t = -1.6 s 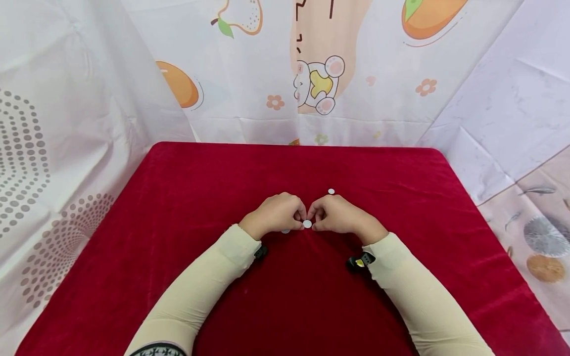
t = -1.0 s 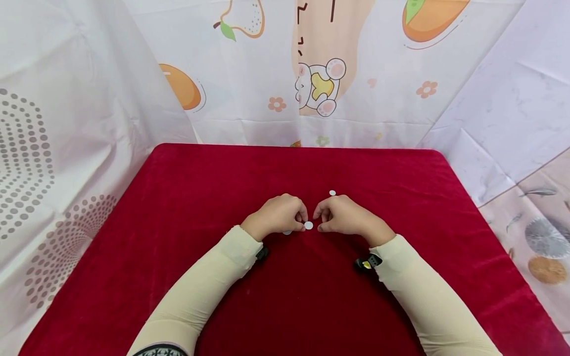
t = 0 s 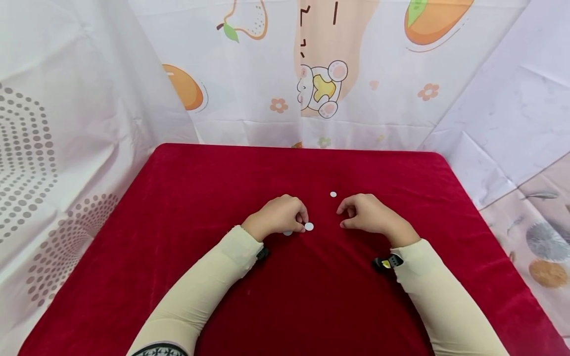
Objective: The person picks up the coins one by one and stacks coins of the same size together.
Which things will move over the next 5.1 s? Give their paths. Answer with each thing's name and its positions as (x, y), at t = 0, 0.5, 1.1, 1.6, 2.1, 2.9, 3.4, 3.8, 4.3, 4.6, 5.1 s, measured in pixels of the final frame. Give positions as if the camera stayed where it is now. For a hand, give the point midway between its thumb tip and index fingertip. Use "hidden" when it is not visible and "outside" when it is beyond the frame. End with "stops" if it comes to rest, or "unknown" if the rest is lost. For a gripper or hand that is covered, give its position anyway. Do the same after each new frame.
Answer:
small silver coin: hidden (350, 221) (350, 221) (350, 221) (349, 223) (341, 225) (331, 228) stops
right hand: (340, 222) (348, 222) (351, 224) (351, 224) (351, 225) (343, 228) (333, 232) (329, 234) stops

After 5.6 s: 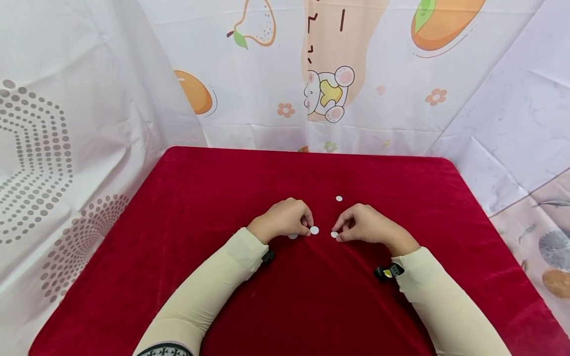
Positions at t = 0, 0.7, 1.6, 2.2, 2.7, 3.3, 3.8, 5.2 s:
small silver coin: (339, 199) (339, 199) (339, 199) (339, 199) hidden hidden hidden (328, 204)
left hand: (308, 234) (308, 233) (326, 213) (337, 202) (345, 201) (346, 203) (337, 202) (326, 207)

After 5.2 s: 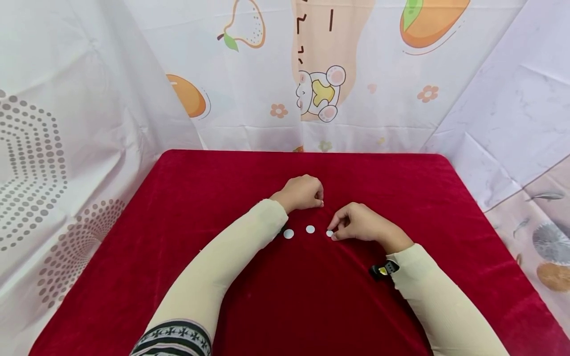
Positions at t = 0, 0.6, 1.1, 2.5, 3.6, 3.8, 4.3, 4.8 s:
small silver coin: (322, 204) (320, 206) (324, 215) (331, 230) stops
left hand: (321, 206) (318, 208) (321, 217) (326, 233) stops

